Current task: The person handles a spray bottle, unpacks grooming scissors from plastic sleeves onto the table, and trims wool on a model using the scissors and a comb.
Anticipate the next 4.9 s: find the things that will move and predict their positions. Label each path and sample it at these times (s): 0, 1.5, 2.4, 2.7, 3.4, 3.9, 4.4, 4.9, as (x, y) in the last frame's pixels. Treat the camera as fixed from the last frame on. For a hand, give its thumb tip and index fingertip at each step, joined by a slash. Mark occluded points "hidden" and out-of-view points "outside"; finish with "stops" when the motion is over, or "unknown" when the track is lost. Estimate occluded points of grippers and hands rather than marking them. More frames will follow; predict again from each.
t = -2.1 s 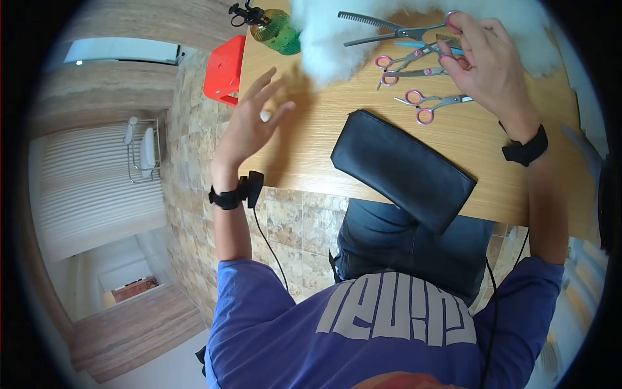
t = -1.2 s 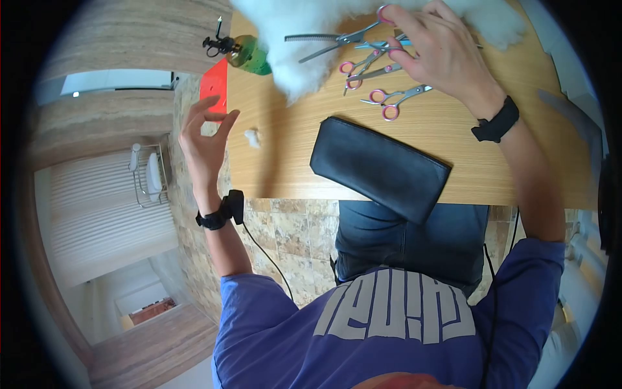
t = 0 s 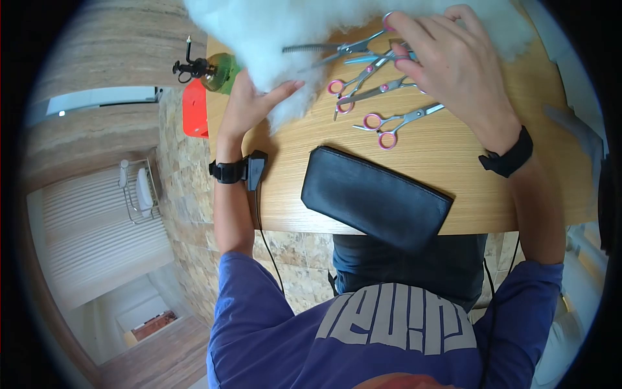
thinning scissors with pink rings: (347, 49) (335, 52) (330, 58) (334, 49) (330, 50) (321, 53) (311, 48) (309, 51)
left hand: (298, 84)/(291, 70) (291, 82)/(286, 59) (290, 80)/(284, 57) (293, 80)/(288, 56) (291, 81)/(288, 58) (292, 81)/(288, 56) (290, 83)/(282, 52) (292, 83)/(274, 52)
right hand: (406, 57)/(402, 27) (388, 55)/(381, 30) (378, 61)/(369, 37) (391, 56)/(387, 40) (379, 64)/(377, 43) (372, 64)/(366, 36) (359, 50)/(351, 30) (348, 61)/(343, 31)

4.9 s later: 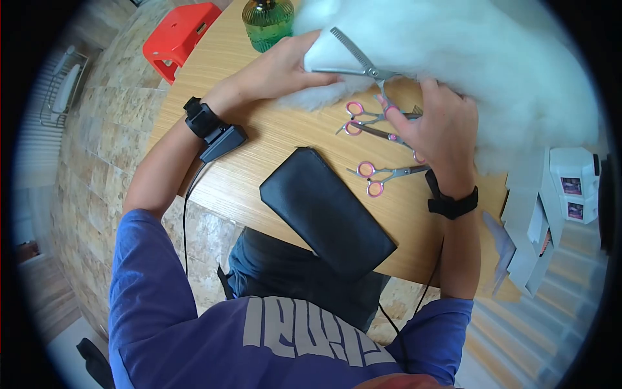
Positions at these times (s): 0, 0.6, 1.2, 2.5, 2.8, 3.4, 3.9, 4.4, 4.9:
thinning scissors with pink rings: (373, 72) (358, 80) (390, 116) (470, 98) (468, 87) (454, 87) (432, 91) (424, 96) (502, 77)
right hand: (394, 104)/(414, 85) (394, 105)/(408, 90) (444, 119)/(446, 102) (510, 106)/(516, 96) (515, 105)/(517, 86) (501, 96)/(503, 97) (477, 98)/(480, 94) (471, 109)/(474, 101) (492, 116)/(517, 127)

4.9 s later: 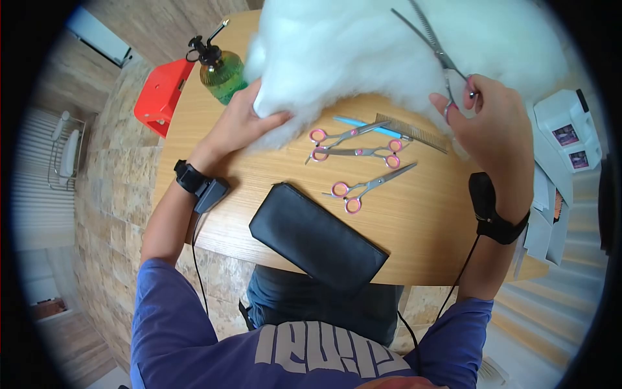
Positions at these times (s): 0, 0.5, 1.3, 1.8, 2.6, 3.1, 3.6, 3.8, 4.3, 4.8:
thinning scissors with pink rings: (439, 53) (425, 45) (476, 47) (517, 58) (573, 112) (594, 138) hidden (549, 40) (499, 56) (493, 56)
metal grooming comb: (413, 132) (413, 132) (413, 132) (413, 132) (431, 145) (417, 101) (374, 20) outside (187, 22) outside
left hand: (288, 118)/(288, 83) (288, 117)/(288, 83) (286, 116)/(286, 84) (287, 116)/(285, 83) (432, 159)/(432, 146) (436, 151)/(452, 148) (459, 3)/outside (446, 8)/outside (229, 11)/(209, 20) outside
right hand: (442, 98)/(473, 98) (431, 91)/(454, 101) (474, 87)/(501, 110) (504, 89)/(519, 108) (564, 140)/(563, 138) (581, 152)/(577, 145) (568, 114)/(566, 113) (527, 77)/(528, 82) (487, 91)/(491, 89) (480, 88)/(485, 88)

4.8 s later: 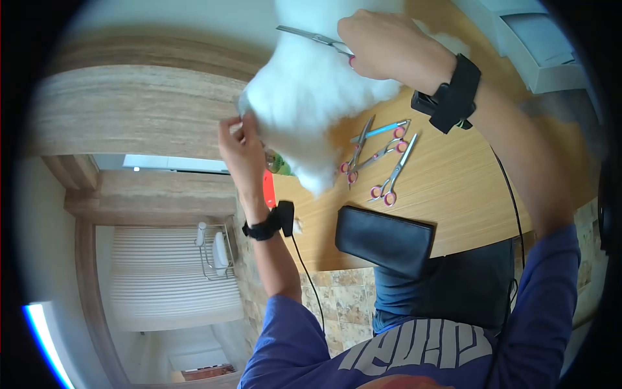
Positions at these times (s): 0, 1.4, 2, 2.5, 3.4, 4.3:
thinning scissors with pink rings: (319, 39) (477, 109) (510, 110) (516, 132) (517, 103) (517, 103)
curved scissors with pink rings: (397, 171) (397, 171) (397, 171) (397, 171) (397, 171) (444, 87)
metal grooming comb: (246, 117) (355, 155) (471, 148) (486, 153) (339, 189) (361, 170)
left hand: (248, 115)/(247, 122) (348, 164)/(340, 156) (508, 192)/(502, 172) (500, 174)/(473, 186) (341, 192)/(342, 202) (370, 190)/(360, 181)
right hand: (360, 52)/(366, 43) (501, 132)/(516, 122) (472, 157)/(478, 169) (524, 153)/(518, 163) (401, 214)/(389, 200) (415, 175)/(413, 172)

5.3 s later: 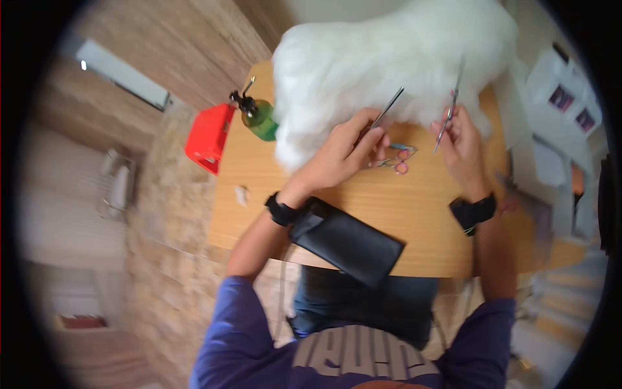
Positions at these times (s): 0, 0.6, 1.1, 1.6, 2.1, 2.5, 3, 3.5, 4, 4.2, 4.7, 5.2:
curved scissors with pink rings: (454, 97) (448, 92) (445, 92) (430, 103) (423, 119) (425, 127) stops
metal grooming comb: (381, 115) (383, 112) (381, 119) (379, 116) (389, 121) (390, 121) (382, 127) (385, 121) (380, 122) (381, 121) (380, 124) (373, 121)
left hand: (382, 133)/(385, 132) (384, 125)/(379, 136) (376, 130)/(373, 143) (364, 124)/(370, 140) (381, 133)/(380, 149) (381, 132)/(383, 148) (379, 133)/(379, 152) (377, 131)/(376, 149) (377, 131)/(375, 148) (377, 131)/(376, 148) (377, 131)/(379, 146) (373, 128)/(376, 144)
right hand: (431, 122)/(445, 123) (444, 122)/(463, 122) (442, 122)/(459, 118) (439, 133)/(457, 122) (442, 142)/(457, 127) (445, 147)/(457, 127) (444, 143)/(455, 129) (447, 140)/(451, 127) (440, 144)/(452, 130) stops

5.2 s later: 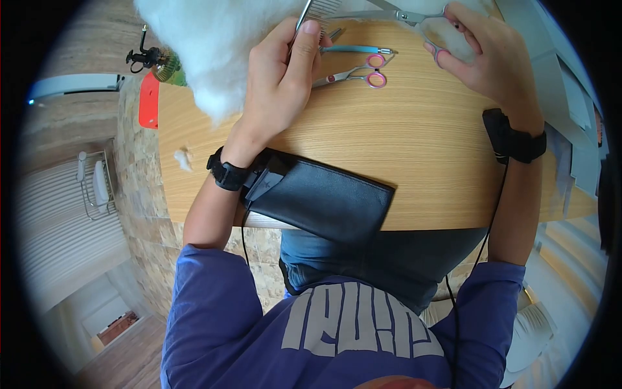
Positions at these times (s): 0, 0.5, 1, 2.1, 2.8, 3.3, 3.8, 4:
curved scissors with pink rings: (406, 17) (408, 13) (411, 17) (420, 13) (419, 17) (421, 18) (414, 13) (423, 7)
metal grooming comb: (313, 16) (333, 23) (321, 21) (328, 26) (327, 30) (335, 13) (335, 12) (329, 12)
left hand: (314, 24)/(327, 50) (331, 36)/(337, 58) (321, 29)/(324, 55) (325, 30)/(330, 59) (324, 29)/(329, 59) (325, 33)/(331, 59) (325, 31)/(332, 58) (318, 30)/(327, 55)
right hand: (441, 42)/(451, 24) (442, 38)/(456, 25) (448, 38)/(458, 29) (452, 45)/(464, 27) (457, 37)/(458, 19) (453, 41)/(458, 17) (450, 36)/(455, 24) (449, 37)/(458, 25)

